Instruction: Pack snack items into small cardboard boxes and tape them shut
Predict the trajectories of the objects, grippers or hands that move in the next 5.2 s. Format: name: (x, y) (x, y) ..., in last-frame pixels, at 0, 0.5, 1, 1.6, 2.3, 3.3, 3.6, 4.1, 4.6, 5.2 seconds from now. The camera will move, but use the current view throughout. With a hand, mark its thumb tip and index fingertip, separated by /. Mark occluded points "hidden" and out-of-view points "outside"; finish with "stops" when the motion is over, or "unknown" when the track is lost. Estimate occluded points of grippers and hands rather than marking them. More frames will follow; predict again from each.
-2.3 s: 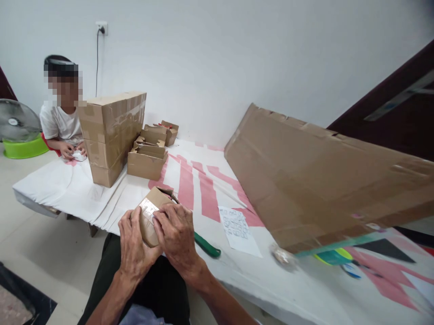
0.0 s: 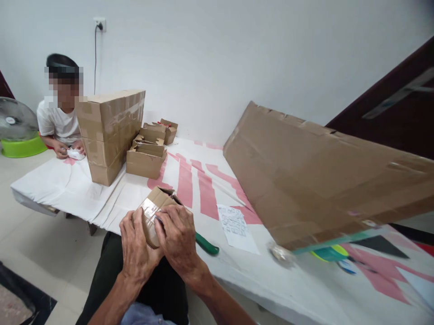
left hand: (154, 228)/(142, 208) (153, 229)/(142, 208) (153, 229)/(141, 209) (156, 231)/(141, 209) (157, 233)/(141, 209) (154, 238)/(140, 210) stops

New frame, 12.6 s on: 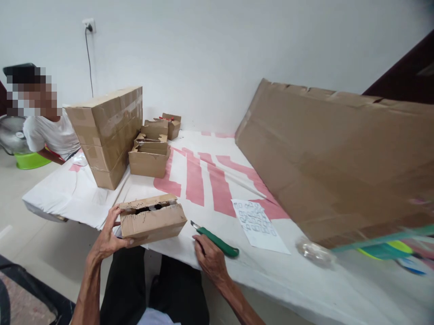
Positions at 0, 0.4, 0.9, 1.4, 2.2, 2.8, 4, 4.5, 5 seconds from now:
green utility knife: (216, 241) (216, 241) (209, 235) (194, 213) (211, 220) hidden (214, 231) stops
right hand: (197, 242)/(190, 239) (196, 241)/(190, 239) (211, 236)/(211, 235) (195, 214)/(189, 212) (210, 218)/(209, 218) (177, 212)/(176, 210) (196, 223)/(192, 223) (226, 241)/(221, 240) (337, 237)/(343, 244)

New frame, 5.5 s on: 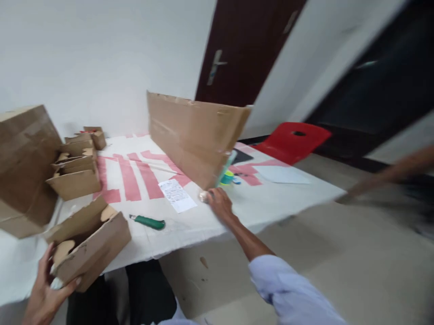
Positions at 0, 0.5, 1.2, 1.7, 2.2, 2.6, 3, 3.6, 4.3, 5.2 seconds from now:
small cardboard box: hidden (98, 249) (93, 252) (97, 258) (96, 260) (98, 255) (102, 256) (118, 262) (108, 249) (88, 251)
blue and white snack packet: hidden hidden (92, 255) (92, 258) (93, 259) (95, 255) (97, 257) (107, 255) (91, 239) (46, 231)
right hand: (209, 195)/(207, 193) (202, 199)/(205, 195) (113, 260)/(103, 253) (120, 276)/(116, 278) (120, 278)/(117, 282) (121, 277)/(116, 282) (120, 272)/(115, 280) (116, 247)/(115, 253) (100, 221)/(102, 230) (84, 221)/(76, 213)

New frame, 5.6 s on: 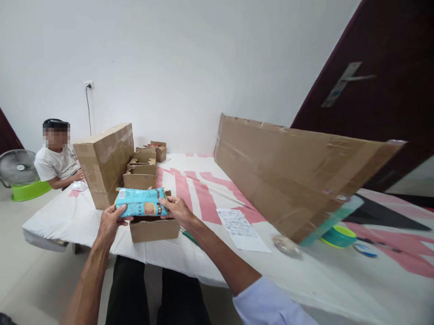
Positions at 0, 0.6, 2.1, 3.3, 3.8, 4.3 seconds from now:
small cardboard box: (155, 225) (155, 225) (155, 225) (155, 217) (161, 247) (159, 245)
blue and white snack packet: (141, 202) (143, 206) (144, 183) (102, 170) (135, 195) (142, 193)
left hand: (129, 204)/(128, 206) (132, 208)/(130, 211) (128, 190)/(127, 188) (101, 180)/(90, 179) (130, 196)/(125, 195) (134, 190)/(133, 192)
right hand: (158, 199)/(157, 204) (159, 203)/(158, 208) (163, 186)/(161, 177) (173, 210)/(167, 208) (181, 228)/(175, 223) (179, 224)/(174, 222)

